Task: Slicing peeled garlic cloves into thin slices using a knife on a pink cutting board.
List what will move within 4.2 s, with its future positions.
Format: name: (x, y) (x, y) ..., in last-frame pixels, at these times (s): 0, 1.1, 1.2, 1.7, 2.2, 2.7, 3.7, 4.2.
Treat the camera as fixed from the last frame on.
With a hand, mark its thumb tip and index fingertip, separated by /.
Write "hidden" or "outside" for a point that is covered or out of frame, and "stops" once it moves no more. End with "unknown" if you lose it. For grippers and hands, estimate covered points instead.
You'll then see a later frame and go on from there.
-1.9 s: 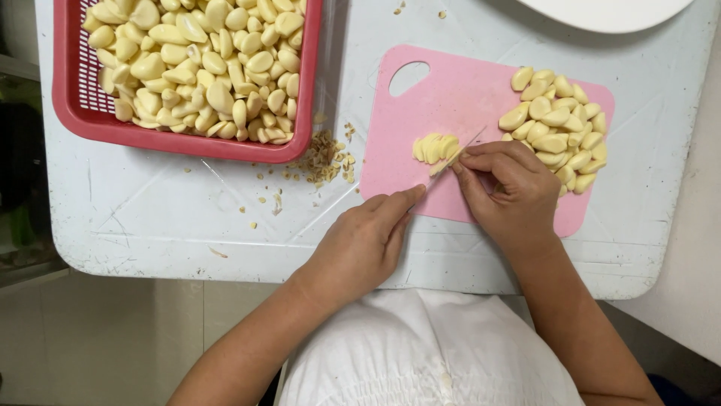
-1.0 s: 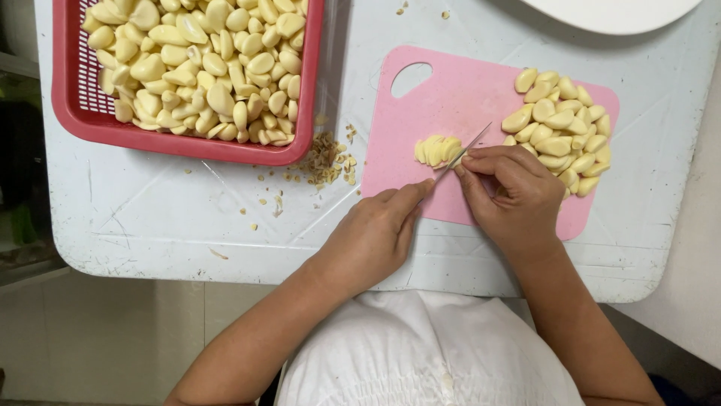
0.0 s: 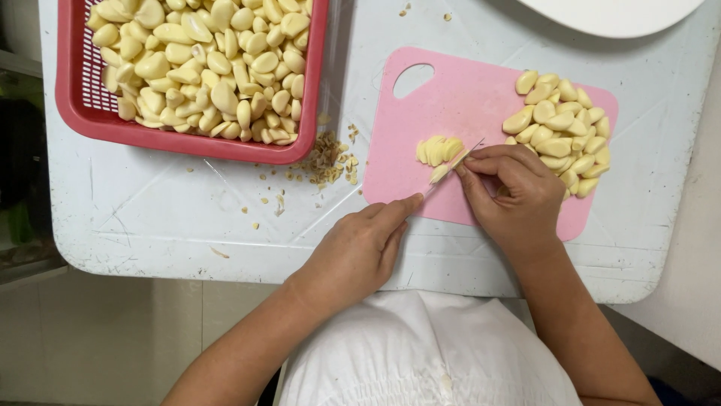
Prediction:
left hand: (404, 219)/(422, 200) (406, 215)/(422, 194) (407, 219)/(423, 198) (406, 218)/(422, 199) (414, 211)/(431, 191) (405, 220)/(422, 201) (398, 223)/(414, 204) (396, 231)/(415, 209)

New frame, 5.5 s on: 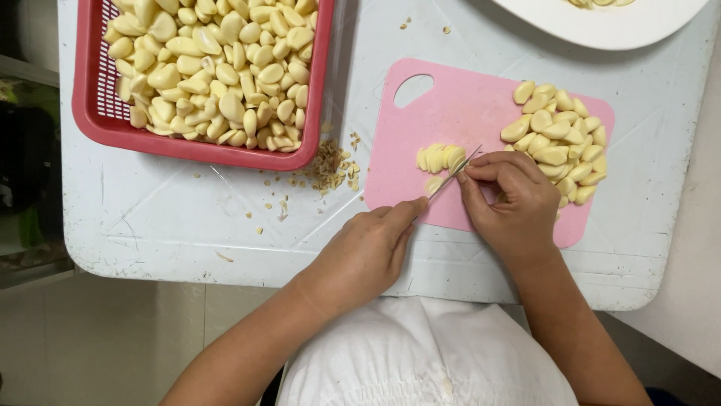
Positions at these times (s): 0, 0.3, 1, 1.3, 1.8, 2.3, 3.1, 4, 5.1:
small kitchen knife: (445, 183) (439, 191) (434, 194) (424, 196) (413, 189) (397, 172) (372, 196) (425, 183) (424, 200)
peeled garlic clove: (516, 130) (516, 130) (516, 130) (516, 130) (516, 130) (516, 130) hidden (486, 162) (467, 182)
left hand: (407, 225)/(424, 208) (400, 232)/(418, 214) (396, 238)/(411, 217) (388, 236)/(401, 210) (373, 228)/(382, 205) (358, 208)/(371, 179) (358, 229)/(354, 191) (389, 233)/(400, 195) (390, 237)/(403, 209)
right hand: (463, 169)/(469, 173) (463, 170)/(469, 175) (458, 174)/(467, 173) (461, 178)/(473, 179) (462, 184)/(470, 169) (432, 176)/(432, 165) (325, 102)/(278, 65) (500, 168)/(493, 141) (470, 185)/(475, 186)

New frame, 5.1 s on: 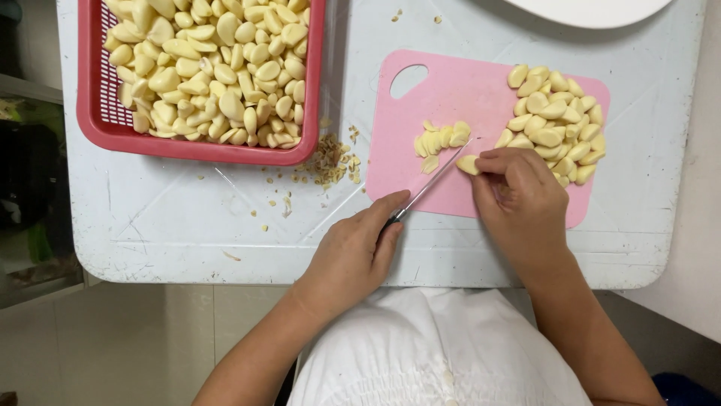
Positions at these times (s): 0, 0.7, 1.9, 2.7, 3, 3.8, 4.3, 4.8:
small kitchen knife: (428, 185) (442, 181) (445, 184) (443, 183) (443, 182) (443, 181) (450, 182) (442, 189)
peeled garlic clove: (470, 165) (458, 175) stops
left hand: (396, 224)/(408, 196) (414, 216)/(420, 197) (404, 231)/(421, 208) (403, 226)/(422, 208) (402, 226)/(420, 207) (407, 217)/(423, 202) (408, 222)/(426, 203) (399, 227)/(417, 208)
right hand: (473, 169)/(479, 168) (456, 182)/(464, 170) (454, 179)/(466, 178) stops

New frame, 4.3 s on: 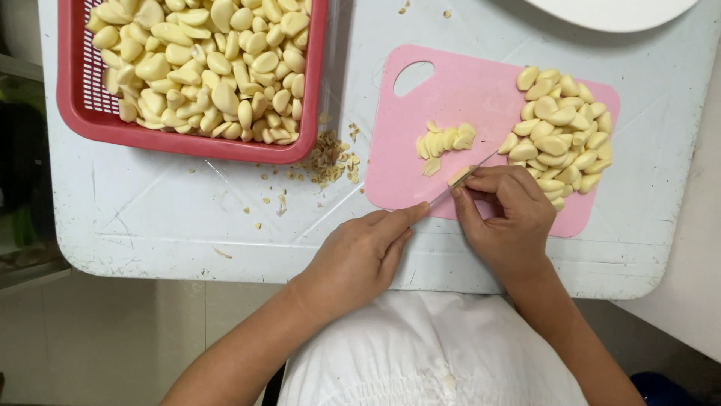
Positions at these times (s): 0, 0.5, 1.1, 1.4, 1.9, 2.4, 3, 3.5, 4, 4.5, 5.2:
small kitchen knife: (452, 188) (443, 195) (454, 180) (453, 180) (447, 194) (446, 192) (459, 179) (446, 187) (447, 188) (445, 186) (461, 171)
left hand: (406, 228)/(426, 208) (397, 233)/(416, 213) (412, 217)/(429, 201) (411, 216)/(430, 197) (401, 233)/(419, 212) (398, 231)/(418, 212) (414, 217)/(433, 199) (402, 224)/(422, 204) (404, 228)/(423, 207) (402, 224)/(421, 206) (421, 208)/(438, 191)

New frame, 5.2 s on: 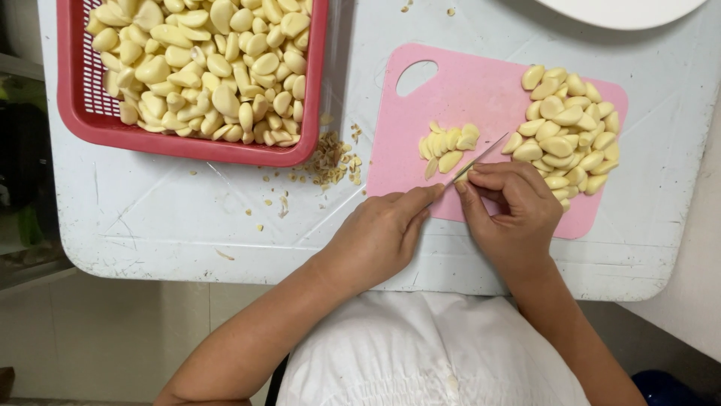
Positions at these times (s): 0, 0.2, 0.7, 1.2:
small kitchen knife: (463, 173) (459, 177) (444, 196) (443, 193)
left hand: (423, 209)/(441, 192) (415, 217)/(434, 196) (400, 237)/(419, 215) (401, 234)/(419, 212)

